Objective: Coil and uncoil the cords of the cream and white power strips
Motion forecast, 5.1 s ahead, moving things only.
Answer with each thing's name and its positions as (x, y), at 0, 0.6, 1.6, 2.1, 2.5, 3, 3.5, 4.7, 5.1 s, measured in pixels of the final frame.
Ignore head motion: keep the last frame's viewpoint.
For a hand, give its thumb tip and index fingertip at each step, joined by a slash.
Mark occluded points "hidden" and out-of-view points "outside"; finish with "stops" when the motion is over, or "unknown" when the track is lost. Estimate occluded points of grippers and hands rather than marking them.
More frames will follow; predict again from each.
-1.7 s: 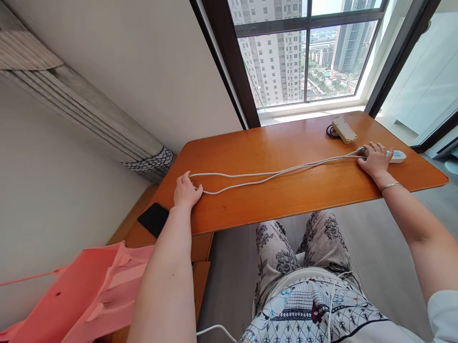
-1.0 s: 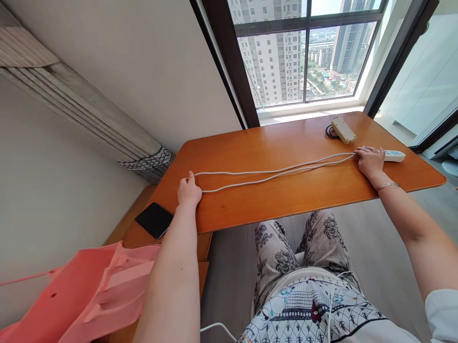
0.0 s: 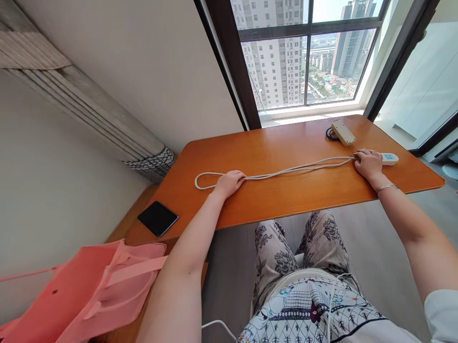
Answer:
white power strip with white cord: (389, 159) (384, 160) (378, 157) stops
cream power strip with black cord: (343, 132) (343, 132) (338, 132) (316, 132) (305, 138) (314, 136) (319, 136) (376, 133) (383, 148)
left hand: (245, 178)/(247, 178) (267, 171)/(268, 167) (267, 172)/(270, 173) (267, 172)/(270, 171) (268, 170)/(268, 163) (261, 152)/(265, 155) (216, 136)/(223, 146) (149, 159)/(152, 161) (164, 164)/(171, 159)
right hand: (356, 159)/(353, 155) (352, 157)/(349, 151) (337, 143)/(348, 138) (329, 135)/(326, 140) (321, 141)/(317, 146) (330, 142)/(324, 142) (338, 138)/(333, 139) (397, 144)/(394, 139) (409, 149)/(411, 146)

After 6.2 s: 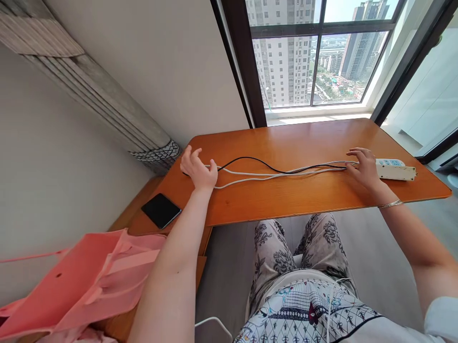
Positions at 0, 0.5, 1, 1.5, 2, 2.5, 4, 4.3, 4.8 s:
white power strip with white cord: (389, 163) (389, 163) (385, 163) (393, 162) (383, 166) (350, 172) (344, 172) stops
cream power strip with black cord: (396, 173) (396, 173) (396, 174) (407, 177) (392, 181) (362, 188) (358, 184) (358, 182) (355, 187)
left hand: (214, 163)/(203, 150) (235, 182)/(237, 163) (225, 180)/(224, 178) (226, 182)/(218, 183) (228, 139)/(227, 156) (276, 140)/(272, 147) (293, 175)/(290, 168) (296, 175)/(290, 171) (301, 177)/(298, 171)
right hand: (347, 162)/(345, 155) (331, 170)/(327, 164) (338, 165)/(341, 164) (352, 146)/(356, 147) (335, 150)/(340, 151) (309, 173)/(306, 172) (296, 170)/(295, 163) (296, 171)/(290, 165) (301, 163)/(297, 157)

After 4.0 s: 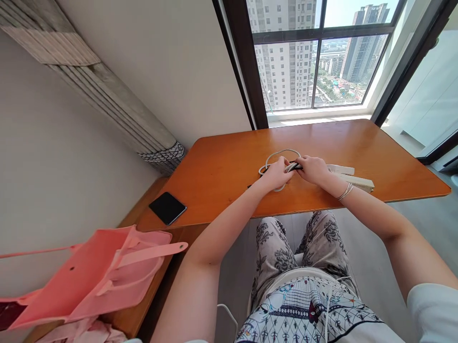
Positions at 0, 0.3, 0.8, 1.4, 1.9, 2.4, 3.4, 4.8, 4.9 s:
white power strip with white cord: (341, 170) (341, 170) (341, 172) (343, 171) (341, 170) (336, 171) (337, 170) (332, 165) (332, 164)
cream power strip with black cord: (356, 182) (356, 180) (354, 185) (358, 184) (359, 184) (357, 184) (356, 183) (347, 178) (346, 177)
left hand: (293, 174)/(290, 167) (296, 174)/(290, 170) (301, 175)/(298, 170) (303, 172)/(301, 161) (295, 187)/(293, 186) (297, 166)/(297, 172) (281, 202)/(290, 184) (288, 174)/(289, 176) (289, 176)/(288, 178)
right hand: (296, 169)/(296, 163) (296, 170)/(291, 165) (301, 162)/(297, 157) (295, 170)/(302, 160) (298, 175)/(300, 166) (299, 184)/(299, 176) (300, 180)/(305, 170) unknown

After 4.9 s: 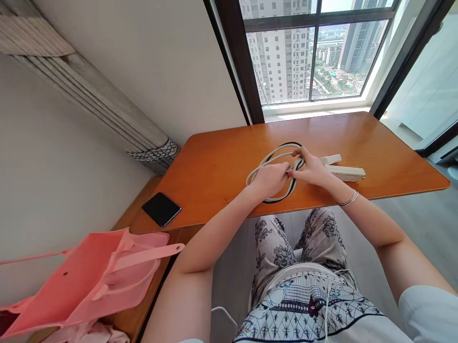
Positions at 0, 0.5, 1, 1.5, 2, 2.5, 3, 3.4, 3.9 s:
white power strip with white cord: (331, 160) (328, 155) (297, 166) (280, 172) (280, 170) (288, 185) (291, 189) (294, 180) (289, 154)
cream power strip with black cord: (346, 173) (344, 171) (297, 174) (289, 177) (289, 178) (299, 193) (303, 194) (302, 179) (298, 153)
left hand: (287, 173)/(286, 175) (294, 175)/(286, 180) (280, 153)/(268, 170) (243, 117)/(254, 156) (254, 96)/(256, 137) (203, 70)/(230, 119) (202, 62)/(221, 106) (265, 126)/(260, 143) (305, 173)/(313, 154)
right hand: (289, 172)/(292, 158) (299, 174)/(295, 159) (304, 165)/(294, 156) (296, 174)/(287, 164) (309, 158)/(274, 142) (291, 188)/(274, 156) (287, 183)/(279, 162) (294, 159)/(296, 145) (303, 149)/(301, 142)

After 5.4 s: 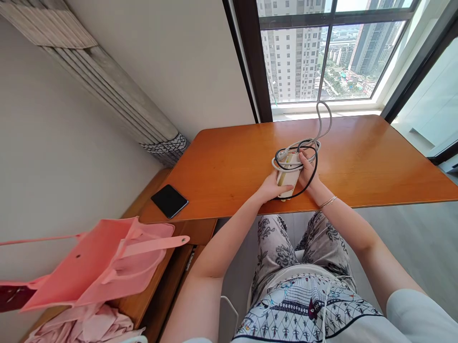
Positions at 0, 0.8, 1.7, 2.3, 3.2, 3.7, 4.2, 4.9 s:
white power strip with white cord: (282, 175) (210, 157) (203, 159) stops
cream power strip with black cord: (291, 176) (216, 159) (207, 164) (210, 165) (209, 160) stops
right hand: (298, 152)/(298, 150) (298, 162)/(296, 159) (293, 173)/(291, 170) (293, 174)/(291, 172) (294, 174)/(291, 172) (295, 178)/(294, 172) stops

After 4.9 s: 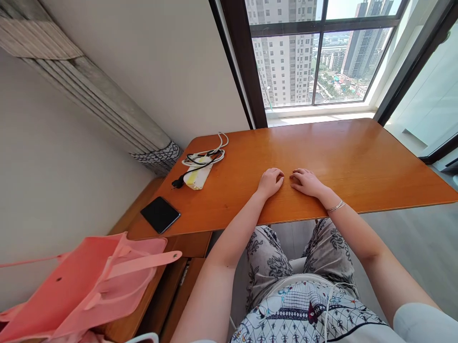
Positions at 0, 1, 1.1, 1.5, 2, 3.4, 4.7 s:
white power strip with white cord: (194, 172) (194, 172) (194, 172) (194, 172) (194, 172) (207, 163) (277, 161)
cream power strip with black cord: (201, 173) (201, 173) (201, 173) (201, 173) (201, 173) (214, 166) (277, 167)
left hand: (282, 177)/(284, 178) (282, 178)/(284, 179) (283, 178)/(285, 178) (279, 174)/(281, 173) (211, 158)/(203, 151) (214, 170)/(199, 161) (266, 166)/(268, 163)

